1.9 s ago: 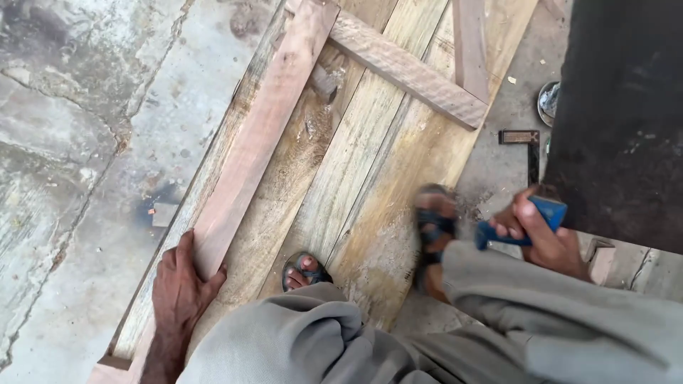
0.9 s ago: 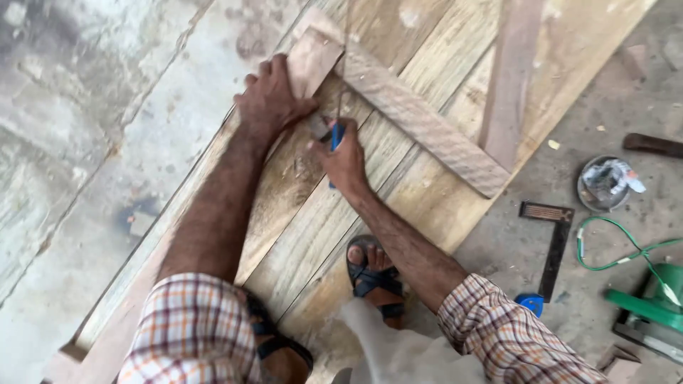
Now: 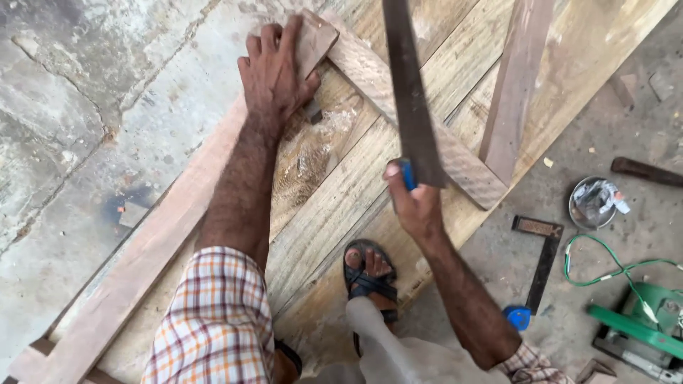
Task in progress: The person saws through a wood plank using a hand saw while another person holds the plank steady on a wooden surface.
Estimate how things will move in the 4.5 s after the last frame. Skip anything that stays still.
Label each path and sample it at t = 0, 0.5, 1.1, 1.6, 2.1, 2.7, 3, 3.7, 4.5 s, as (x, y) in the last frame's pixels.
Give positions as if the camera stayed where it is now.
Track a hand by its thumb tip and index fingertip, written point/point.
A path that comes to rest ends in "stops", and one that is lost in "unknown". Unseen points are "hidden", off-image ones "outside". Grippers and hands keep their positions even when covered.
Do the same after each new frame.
hand saw with blue handle: (411, 101) (344, 98) (338, 65) (352, 101) (368, 124) (359, 113) (340, 81) (325, 27) (380, 150)
left hand: (311, 80)/(293, 17) (313, 78)/(297, 8) (316, 80)/(296, 8) (318, 80)/(294, 9) (318, 81)/(298, 13) (316, 76)/(292, 7) (318, 79)/(297, 12) (329, 86)/(296, 36) (330, 81)/(294, 37)
right hand: (393, 168)/(388, 173) (357, 179)/(357, 164) (349, 139)/(364, 112) (368, 184)/(380, 152) (392, 217)/(399, 190) (380, 199)/(385, 175) (351, 157)/(369, 117) (339, 107)/(351, 92) (404, 236)/(414, 214)

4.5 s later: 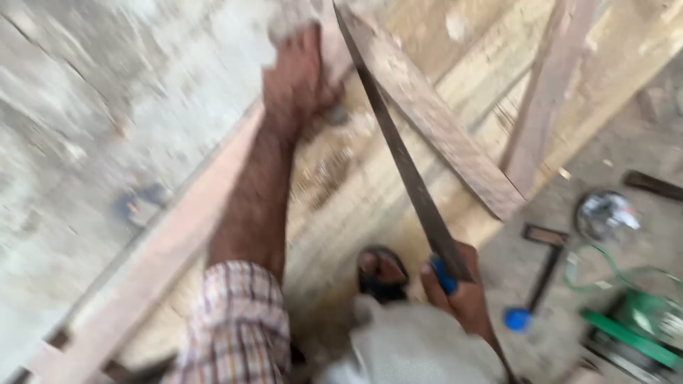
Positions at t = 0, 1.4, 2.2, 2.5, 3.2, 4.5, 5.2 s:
hand saw with blue handle: (403, 165) hidden (373, 157) (401, 158) (415, 132) (396, 157) (399, 146)
long pinkish wood plank: (192, 219) hidden (217, 190) (235, 195) (225, 195) (220, 198) (216, 192)
left hand: (355, 87)/(320, 37) (535, 146)/(547, 86) (365, 89)/(339, 31) (377, 96)/(348, 35) (364, 94)/(340, 29) (357, 86)/(333, 32) (362, 79)/(337, 26)
right hand: (424, 258)/(434, 234) (332, 286)/(354, 250) (389, 252)/(402, 227) (405, 237)/(418, 223) (421, 222)/(435, 202) (413, 236)/(426, 222) (413, 232)/(424, 215)

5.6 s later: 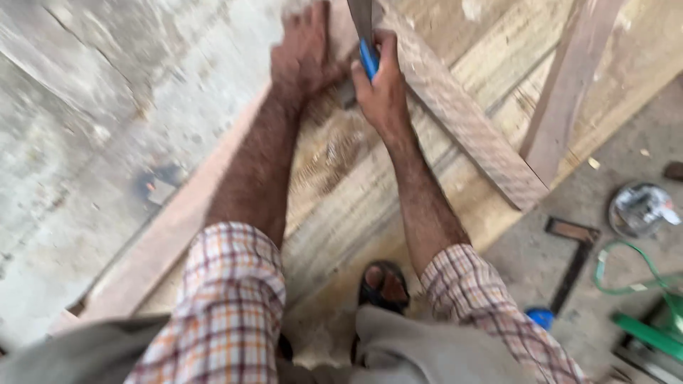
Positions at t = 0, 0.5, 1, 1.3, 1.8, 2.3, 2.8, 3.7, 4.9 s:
hand saw with blue handle: (362, 23) (396, 136) (411, 152) (360, 23) (398, 137) (408, 154) (387, 127) (414, 127) (408, 126)
long pinkish wood plank: (208, 176) (196, 191) (208, 182) (200, 178) (192, 174) (196, 180) (200, 176) (205, 177) (203, 169)
left hand: (355, 67)/(324, 8) (350, 56)/outside (345, 61)/outside (344, 64)/(320, 8) (349, 59)/outside (343, 58)/outside (352, 56)/outside (341, 83)/(311, 34) (348, 67)/outside
right hand: (364, 87)/(378, 66) (406, 227)/(419, 213) (418, 241)/(429, 223) (367, 106)/(385, 78) (411, 232)/(422, 219) (414, 250)/(425, 231) (400, 203)/(411, 189) (418, 225)/(434, 208) (420, 223)/(434, 204)

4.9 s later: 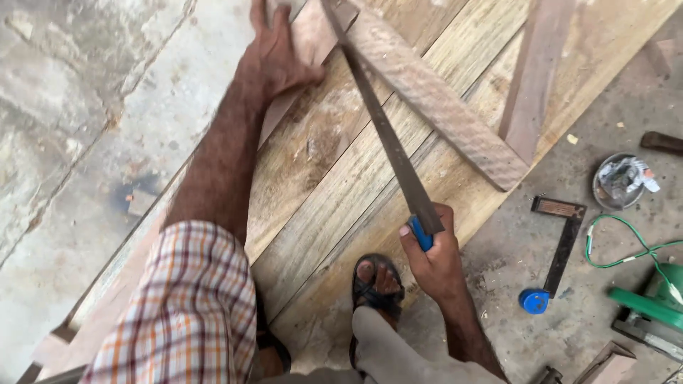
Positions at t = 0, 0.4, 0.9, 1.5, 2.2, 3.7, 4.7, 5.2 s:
hand saw with blue handle: (384, 133) (377, 139) (325, 26) (332, 26) (361, 104) (423, 190) (377, 112) (353, 48)
long pinkish wood plank: (181, 192) (181, 195) (196, 190) (190, 184) (203, 187) (217, 202) (211, 185) (203, 199)
left hand: (321, 75)/outside (323, 72)/(290, 6) (327, 72)/(288, 12) (328, 74)/(297, 13) (332, 68)/(298, 5) (344, 83)/(311, 28) (340, 64)/outside (339, 72)/(307, 11)
right hand: (404, 229)/(417, 209) (400, 237)/(415, 212) (337, 85)/(350, 65) (344, 98)/(357, 73) (388, 185)/(399, 160) (445, 260)/(461, 237) (395, 199)/(412, 175) (363, 114)/(381, 91)

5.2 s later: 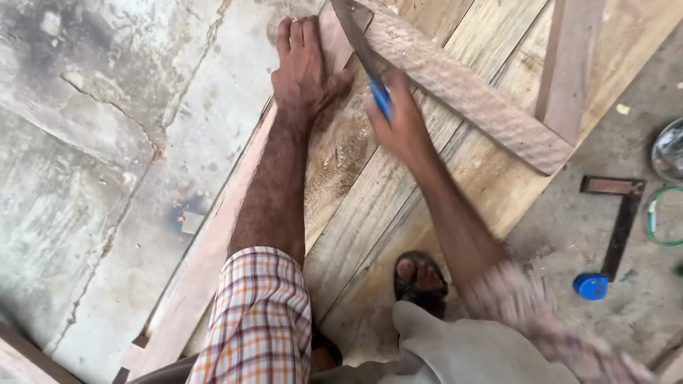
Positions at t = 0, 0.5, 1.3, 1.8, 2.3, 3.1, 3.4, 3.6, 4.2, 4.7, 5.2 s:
hand saw with blue handle: (357, 45) (378, 83) (380, 78) (393, 84) (406, 120) (390, 91) (383, 79) (422, 175) (420, 140) (421, 131) (408, 133)
long pinkish wood plank: (229, 208) (227, 200) (230, 191) (226, 191) (218, 191) (218, 202) (222, 214) (229, 214) (227, 200) (231, 200) (223, 203)
left hand: (348, 69)/(309, 12) (349, 56)/(307, 1) (351, 62)/outside (350, 59)/outside (346, 54)/outside (341, 43)/outside (348, 58)/outside (353, 67)/(309, 22) (358, 61)/(315, 2) (350, 54)/outside (350, 46)/outside
right hand: (374, 111)/(391, 85) (397, 152)/(405, 134) (401, 154)/(418, 126) (414, 169)/(425, 146) (425, 211)/(433, 202) (412, 183)/(427, 158) (413, 182)/(429, 152) (440, 255)/(449, 231) (438, 236)/(448, 219) (444, 240)/(453, 218) (434, 217)/(445, 208)

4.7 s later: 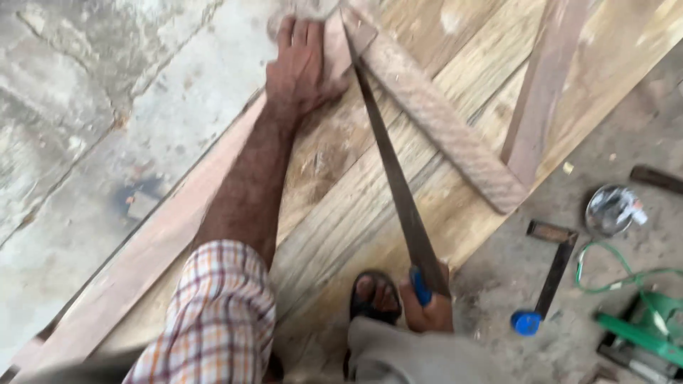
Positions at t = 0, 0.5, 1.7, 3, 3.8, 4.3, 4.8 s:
hand saw with blue handle: (393, 171) (378, 171) (350, 24) (382, 158) (427, 168) (413, 158) (378, 67)
long pinkish wood plank: (192, 203) (181, 205) (166, 177) (184, 206) (193, 198) (200, 208) (185, 189)
left hand: (342, 90)/(316, 29) (342, 82)/(317, 16) (345, 91)/(317, 27) (343, 77)/(315, 9) (347, 79)/(321, 21) (346, 73)/(318, 10) (343, 78)/(322, 12)
right hand: (401, 275)/(411, 255) (392, 252)/(401, 246) (351, 99)/(364, 71) (389, 231)/(397, 216) (414, 249)/(424, 232) (408, 238)/(426, 206) (380, 168)/(404, 133)

